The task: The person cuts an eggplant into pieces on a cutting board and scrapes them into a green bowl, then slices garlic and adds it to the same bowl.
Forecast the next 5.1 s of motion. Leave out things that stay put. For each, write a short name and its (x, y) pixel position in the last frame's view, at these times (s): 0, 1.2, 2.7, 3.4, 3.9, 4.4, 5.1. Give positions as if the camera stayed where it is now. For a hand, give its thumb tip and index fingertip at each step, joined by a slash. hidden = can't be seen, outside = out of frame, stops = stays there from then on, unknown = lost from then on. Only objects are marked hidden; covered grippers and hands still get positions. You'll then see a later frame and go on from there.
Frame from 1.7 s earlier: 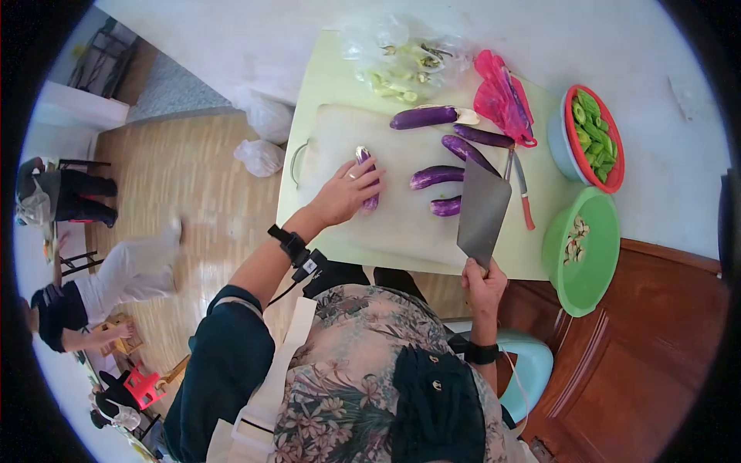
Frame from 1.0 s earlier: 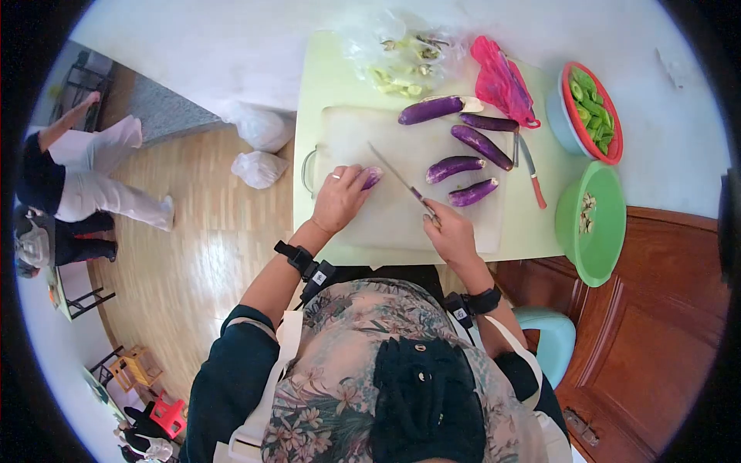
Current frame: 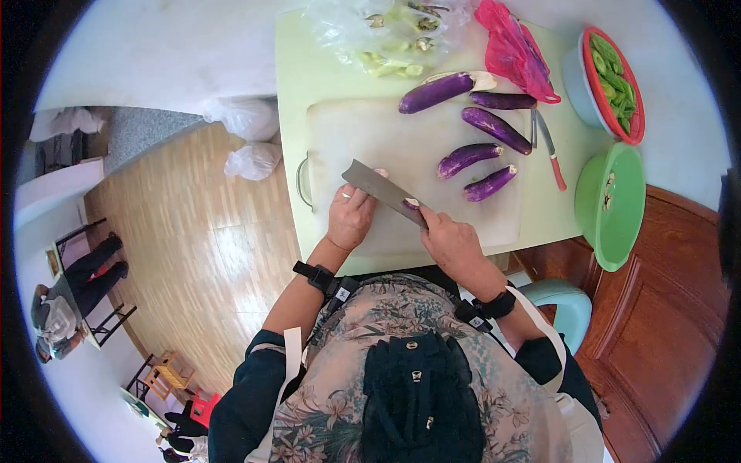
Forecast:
steel cleaver with wooden handle: (384, 191) (396, 199) (401, 202) (386, 178) (398, 204) (364, 179) (397, 205)
right hand: (426, 230)/(428, 212) (437, 236)/(437, 220) (444, 240)/(443, 222) (427, 217)/(424, 200) (441, 241)/(439, 222) (412, 213)/(410, 202) (440, 246)/(440, 228)

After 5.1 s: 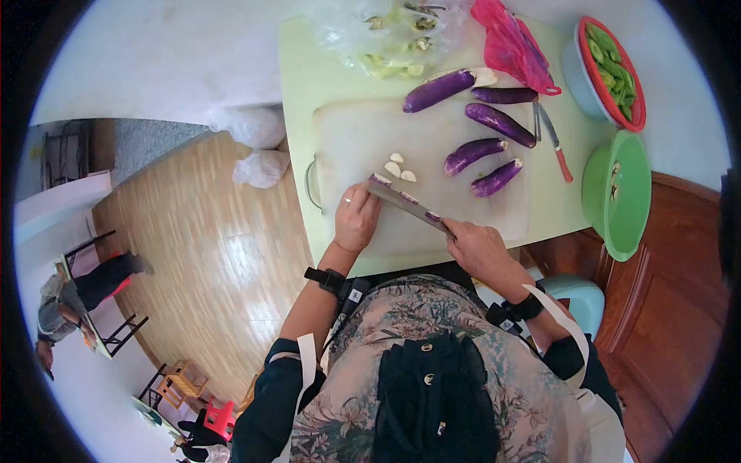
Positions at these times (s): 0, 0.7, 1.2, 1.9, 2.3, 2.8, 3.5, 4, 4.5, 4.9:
steel cleaver with wooden handle: (405, 203) (379, 179) (401, 206) (371, 188) (388, 183) (397, 208) (373, 180) (393, 210) (365, 190) (369, 179)
right hand: (450, 241)/(449, 224) (422, 210)/(419, 200) (446, 243)/(444, 224) (419, 220)/(414, 202) (428, 221)/(428, 206) (442, 240)/(442, 226) (414, 221)/(416, 208) (438, 245)/(439, 230) (414, 223)/(415, 217) (409, 215)/(415, 208)

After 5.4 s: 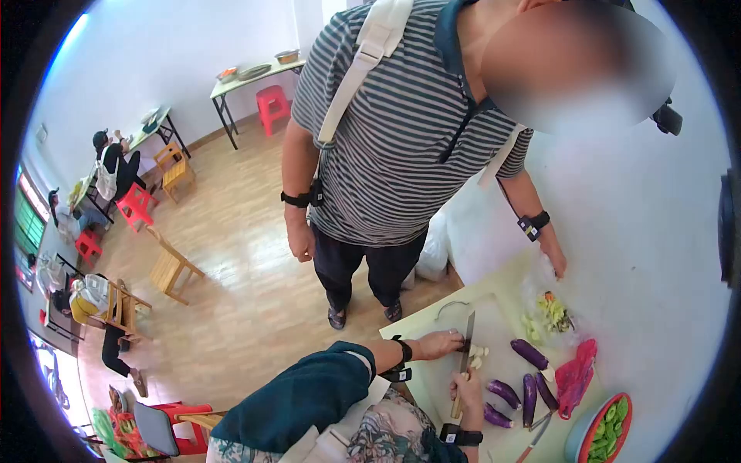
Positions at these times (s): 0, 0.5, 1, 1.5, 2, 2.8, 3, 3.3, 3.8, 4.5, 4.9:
steel cleaver with wooden handle: (468, 341) (483, 351) (482, 349) (465, 343) (463, 353) (466, 343) (467, 332) (470, 343) (463, 354) (471, 337) (463, 354)
right hand: (454, 372)/(459, 366) (468, 376)/(467, 381) (466, 375)/(462, 383) (463, 374)/(460, 369) (461, 383)/(461, 378) (465, 371)/(461, 368) (465, 360)/(461, 360) (468, 372)/(465, 370) (464, 383)/(461, 380) (466, 366)/(456, 368) (464, 382)/(458, 381)

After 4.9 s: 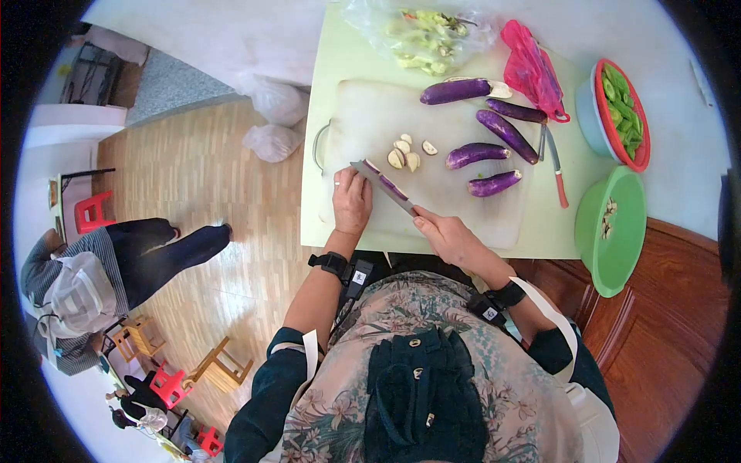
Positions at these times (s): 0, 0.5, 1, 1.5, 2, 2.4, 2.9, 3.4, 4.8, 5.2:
steel cleaver with wooden handle: (383, 188) (380, 186) (370, 159) (383, 190) (364, 172) (377, 167) (379, 190) (361, 167) (360, 166) (375, 194)
right hand: (418, 219)/(415, 213) (416, 218)/(413, 212) (403, 198)/(398, 200) (420, 222)/(415, 217) (398, 203)/(395, 203) (409, 201)/(405, 192) (414, 223)/(412, 219) (391, 199)/(390, 197) (391, 200)/(388, 204) (411, 224)/(406, 220)

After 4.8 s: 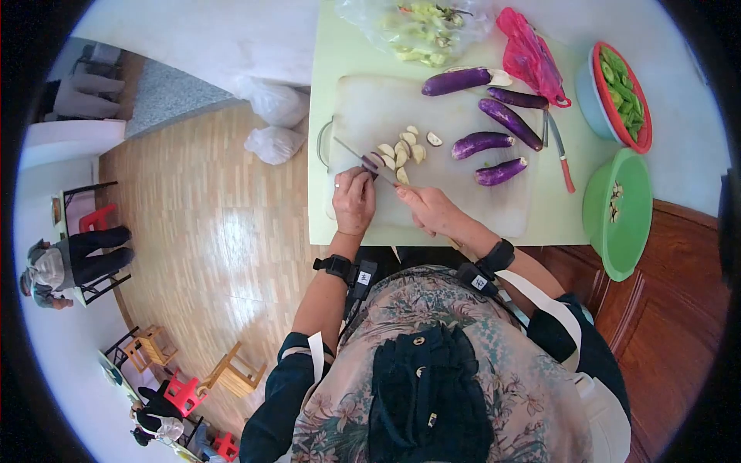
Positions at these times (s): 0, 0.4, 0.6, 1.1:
steel cleaver with wooden handle: (365, 161) (382, 188) (382, 189) (361, 170)
right hand: (398, 194)/(396, 198) (420, 217)/(415, 214) (421, 217)/(417, 216) (396, 197)/(394, 194)

